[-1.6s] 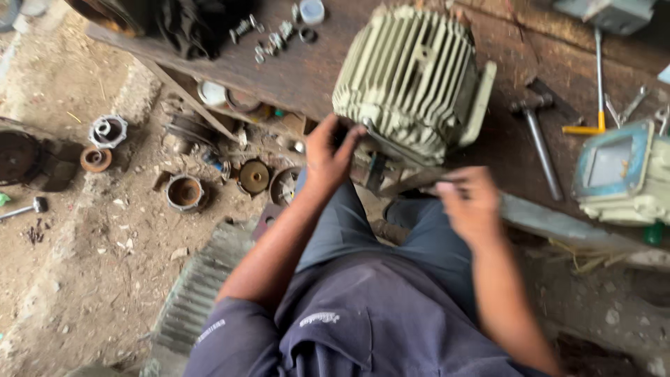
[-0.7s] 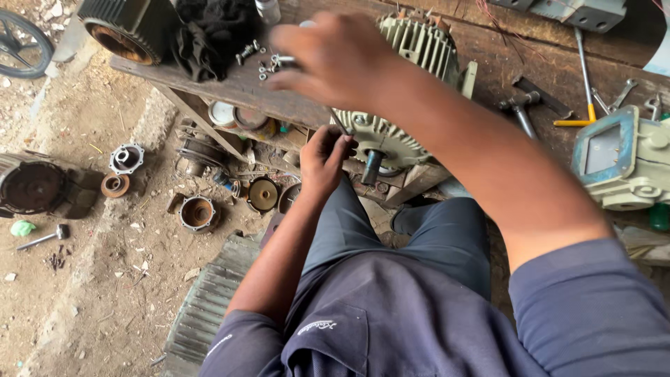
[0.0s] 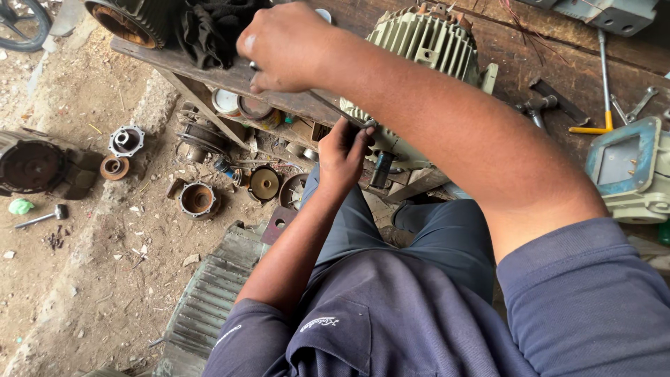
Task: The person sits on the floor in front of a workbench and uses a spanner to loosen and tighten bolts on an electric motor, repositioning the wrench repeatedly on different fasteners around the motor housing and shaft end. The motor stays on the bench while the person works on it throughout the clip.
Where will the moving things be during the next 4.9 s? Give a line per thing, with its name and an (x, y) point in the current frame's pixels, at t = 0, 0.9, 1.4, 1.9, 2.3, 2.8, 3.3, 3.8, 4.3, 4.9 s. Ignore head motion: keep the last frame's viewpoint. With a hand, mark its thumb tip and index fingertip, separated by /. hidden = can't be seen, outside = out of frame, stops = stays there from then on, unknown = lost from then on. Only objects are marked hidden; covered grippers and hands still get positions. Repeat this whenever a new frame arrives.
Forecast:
long steel ring spanner: (319, 99) (381, 154) (426, 179) (325, 87) (320, 87) (367, 122) (409, 153) (414, 174) (316, 106) (369, 132)
left hand: (368, 130)/(365, 126) (358, 126)/(358, 132) (359, 148)/(361, 144) (363, 128)/(363, 131) (368, 125)/(363, 130) (362, 129)/(360, 122) (366, 125)/(362, 130) (358, 142)/(357, 136) (365, 129)/(363, 129) (366, 128)/(361, 120)
right hand: (257, 90)/(267, 59) (396, 186)/(406, 175) (465, 192)/(469, 178) (261, 63)/(283, 34) (257, 64)/(271, 35) (247, 106)/(251, 90) (432, 180)/(443, 173) (447, 193)/(451, 188) (251, 108)/(267, 75) (254, 103)/(260, 77)

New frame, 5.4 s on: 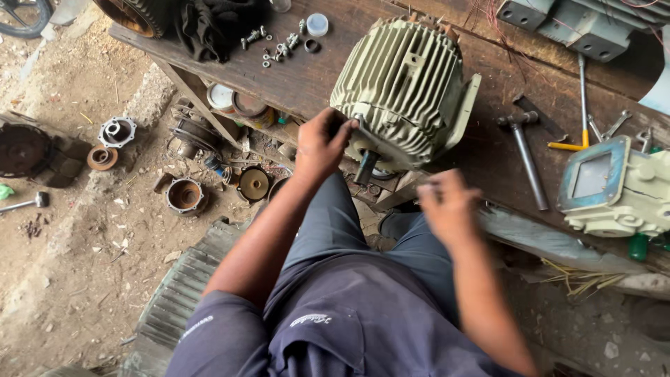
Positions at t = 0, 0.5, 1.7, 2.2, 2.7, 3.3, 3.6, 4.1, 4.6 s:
long steel ring spanner: (393, 153) (396, 178) (415, 139) (380, 169) (338, 79) (255, 71) (280, 66) (367, 152) (397, 175)
left hand: (355, 123)/(347, 127) (356, 144)/(354, 136) (358, 123)/(349, 127) (353, 135)/(353, 131) (355, 132)/(352, 137) (353, 130)/(351, 129) (355, 127)/(347, 123) (351, 123)/(342, 132) (343, 147)/(351, 153)
right hand: (419, 179)/(429, 172) (424, 199)/(425, 190) (437, 147)/(449, 151) (394, 196)/(404, 185) (328, 75)/(337, 63) (269, 80)/(272, 65) (286, 73)/(286, 50) (376, 178)/(385, 176) (424, 194)/(429, 184)

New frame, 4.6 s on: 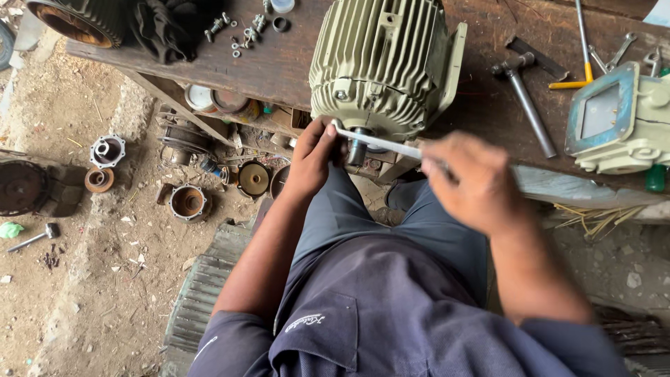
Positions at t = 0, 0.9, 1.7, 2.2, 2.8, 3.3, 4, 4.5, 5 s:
long steel ring spanner: (393, 147) (277, 89) (369, 126) (392, 104) (274, 101) (210, 101) (376, 127) (392, 141) (301, 83)
left hand: (331, 127)/(342, 131) (340, 106)/(344, 114) (338, 104)/(338, 114) (345, 121)/(350, 123) (339, 110)/(335, 113) (340, 110)/(337, 117) (340, 98)/(335, 114) (339, 119)/(337, 114) (343, 103)/(335, 102)
right hand: (423, 163)/(427, 152) (233, 77)/(229, 70) (391, 154)/(395, 145) (418, 99)/(425, 85) (217, 96)/(219, 74) (223, 105)/(221, 84) (402, 153)/(412, 148) (436, 157)/(437, 151) (234, 73)/(232, 36)

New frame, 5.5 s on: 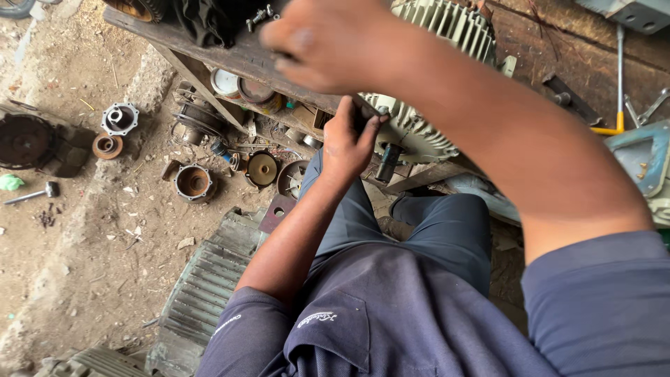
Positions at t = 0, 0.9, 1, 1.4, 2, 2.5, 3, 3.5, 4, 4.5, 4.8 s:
long steel ring spanner: (354, 98) (416, 166) (436, 162) (356, 90) (400, 85) (405, 145) (404, 107) (322, 87) (355, 80) (394, 147) (406, 159)
left hand: (376, 116)/(366, 100) (365, 134)/(361, 128) (371, 136)/(368, 134) (380, 118)/(376, 121) (380, 115)/(359, 118) (374, 110)/(357, 114) (373, 122)/(368, 121) (378, 118)/(367, 112) (373, 118)/(360, 116) (368, 114)/(355, 120) (369, 118)/(363, 116)
right hand: (291, 67)/(304, 52) (457, 190)/(456, 177) (476, 178)/(475, 167) (318, 50)/(304, 29) (416, 80)/(416, 62) (429, 172)/(438, 170) (426, 98)/(439, 77) (263, 81)/(262, 62) (354, 82)/(359, 62) (416, 182)/(426, 180) (428, 196)/(436, 190)

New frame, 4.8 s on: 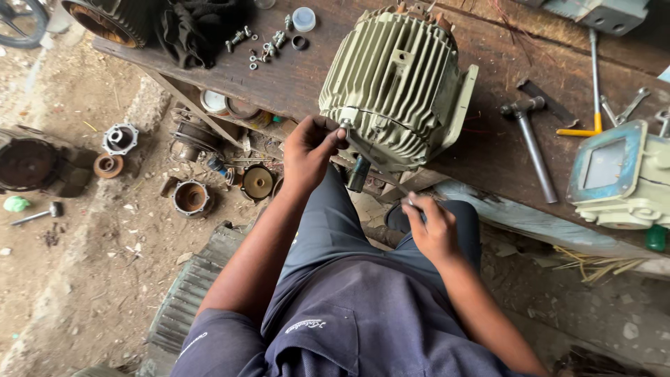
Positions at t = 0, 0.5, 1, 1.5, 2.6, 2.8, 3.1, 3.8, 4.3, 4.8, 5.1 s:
long steel ring spanner: (381, 170) (317, 88) (344, 107) (371, 126) (390, 220) (400, 206) (412, 192) (409, 195) (374, 196) (399, 229) (399, 226)
left hand: (341, 132)/(336, 129) (349, 132)/(345, 133) (346, 134)/(338, 123) (343, 133)/(332, 132) (351, 197)/(351, 195) (367, 183)/(368, 182) (378, 173)/(380, 173) (381, 168)/(381, 173) (372, 182)/(376, 185) (381, 168)/(376, 172) (381, 168)/(383, 172)
right hand: (406, 206)/(413, 200) (295, 76)/(296, 63) (258, 87)/(233, 73) (381, 119)/(378, 109) (424, 239)/(426, 232) (431, 226)/(429, 218) (443, 207)/(442, 200) (431, 216)/(434, 210) (371, 206)/(372, 202) (410, 229)/(406, 225) (406, 228)/(402, 222)

